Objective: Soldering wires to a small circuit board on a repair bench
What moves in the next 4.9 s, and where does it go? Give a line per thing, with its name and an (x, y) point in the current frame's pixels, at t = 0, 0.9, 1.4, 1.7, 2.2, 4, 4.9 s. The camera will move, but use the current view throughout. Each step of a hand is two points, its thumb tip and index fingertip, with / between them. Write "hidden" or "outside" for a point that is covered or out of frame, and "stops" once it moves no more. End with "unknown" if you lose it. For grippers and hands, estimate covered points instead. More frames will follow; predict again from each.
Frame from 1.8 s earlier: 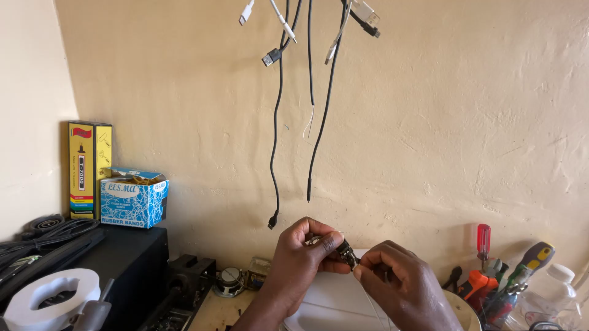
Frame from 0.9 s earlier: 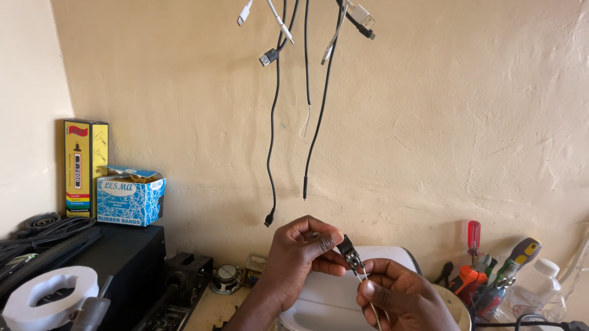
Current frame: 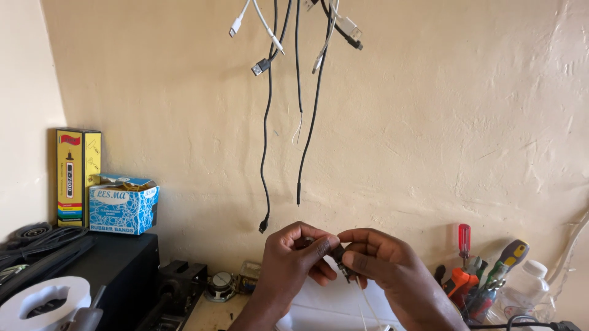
small black circuit board with white lead: (340, 257) (341, 238) (340, 252) (342, 256) (334, 247) (334, 241) (337, 246)
left hand: (336, 239)/(332, 244) (325, 235)/(333, 237) (324, 234)/(336, 241) (337, 251)/(347, 240) (329, 235)/(326, 242) (329, 234)/(325, 236) (332, 236)/(329, 243)
right hand: (346, 256)/(334, 242) (349, 240)/(341, 223) (350, 252)/(333, 233) (350, 251)/(344, 232) outside/(302, 330) (351, 278)/(378, 327) (354, 219)/(352, 217)

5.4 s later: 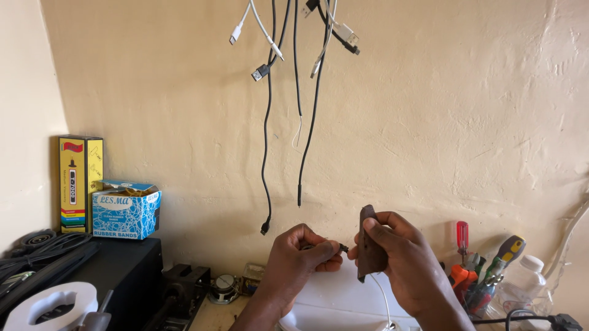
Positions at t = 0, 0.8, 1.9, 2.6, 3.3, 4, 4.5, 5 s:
folded brown and green sandpaper: (370, 245) (367, 257) (358, 262) (358, 261) (359, 263) (361, 266) (386, 249) (389, 246)
left hand: (337, 243)/(325, 250) (341, 245)/(326, 251) (340, 247)/(331, 253) (342, 249)/(333, 256) (344, 251)/(334, 257) (340, 250)/(331, 255) (336, 257)/(326, 248) (333, 260)/(338, 247)
right hand: (369, 222)/(363, 230) (358, 241)/(355, 242) (348, 243)/(352, 248) (350, 241)/(355, 247) (350, 244)/(358, 249) (351, 245)/(358, 251) (385, 229)/(382, 235) (392, 226)/(380, 228)

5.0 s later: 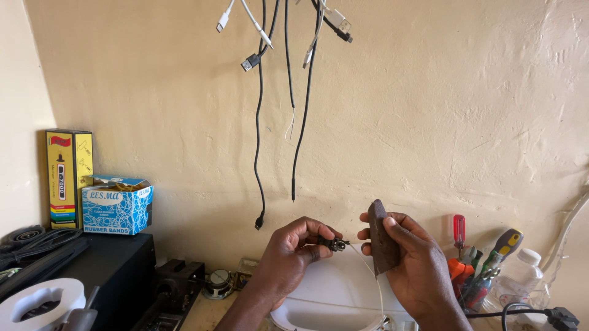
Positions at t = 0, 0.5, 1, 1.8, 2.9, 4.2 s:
small black circuit board with white lead: (335, 245) (336, 246) (333, 243) (334, 241) (328, 249) (323, 249)
folded brown and green sandpaper: (383, 239) (382, 241) (363, 236) (371, 237) (368, 239) (356, 242)
left hand: (326, 254)/(331, 241) (327, 251)/(339, 241) (327, 240)/(338, 237) (329, 241)/(337, 239) (329, 255)/(339, 251) (337, 259)/(335, 249)
right hand: (386, 219)/(374, 221) (367, 236)/(375, 216) (343, 246)/(340, 218) (356, 245)/(364, 226) (355, 251)/(352, 230) (341, 241)/(348, 210)

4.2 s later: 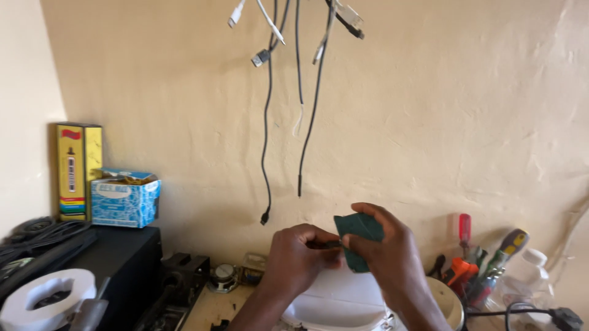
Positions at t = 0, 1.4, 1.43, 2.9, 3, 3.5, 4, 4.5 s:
folded brown and green sandpaper: (359, 239) (361, 250) (365, 251) (356, 234) (356, 230) stops
left hand: (340, 256)/(338, 247) (341, 257)/(336, 248) (340, 257)/(336, 247) (342, 251)/(336, 247) (347, 249)/(337, 248) (344, 251)/(336, 245) (348, 240)/(336, 245) (342, 250)/(336, 244)
right hand: (345, 238)/(351, 207) (347, 248)/(349, 217) (348, 245)/(351, 214) (346, 247)/(338, 247) stops

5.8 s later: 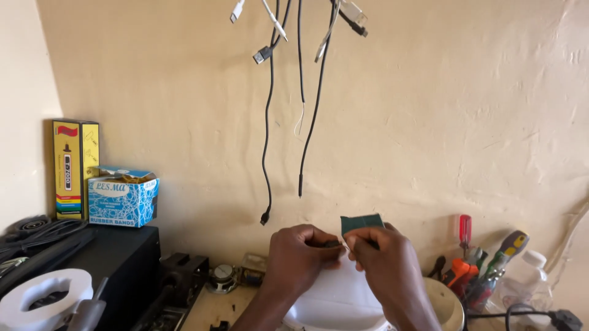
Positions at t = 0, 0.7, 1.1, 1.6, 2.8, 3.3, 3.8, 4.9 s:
folded brown and green sandpaper: (363, 228) (359, 228) (361, 229) (361, 229) (373, 275) hidden hidden hidden
left hand: (345, 247)/(338, 245) (344, 251)/(340, 246) (345, 247)/(338, 246) (342, 250)/(335, 249) (340, 249)/(340, 239) (340, 247)/(342, 238) (338, 249)/(343, 230) (343, 248)/(345, 232)
right hand: (353, 244)/(343, 255) (348, 242)/(340, 243) (350, 241)/(341, 247) (349, 243)/(341, 247) (374, 301)/(364, 296) unknown

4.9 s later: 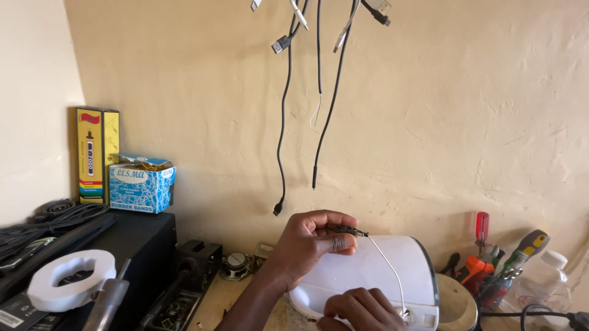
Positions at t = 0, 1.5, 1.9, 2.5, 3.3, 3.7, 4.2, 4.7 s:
small black circuit board with white lead: (347, 231) (348, 234) (350, 235) (350, 240) (351, 242) (349, 241) (346, 247) (347, 248)
white wire with dark terminal: hidden hidden (379, 257) (369, 248) (371, 248) (365, 248) (367, 253) (368, 254)
left hand: (354, 242)/(356, 226) (354, 244)/(356, 229) (355, 246)/(357, 232) (357, 249)/(359, 236) (357, 249)/(360, 236) (357, 252)/(361, 237) (359, 257)/(363, 249) (358, 258)/(361, 250)
right hand: (327, 307)/(328, 314) (334, 320)/(333, 330) (387, 266)/(379, 260) (379, 251)/(373, 253) (379, 250)/(373, 254) (374, 250)/(369, 255) (370, 253)/(366, 249) (370, 251)/(363, 251)

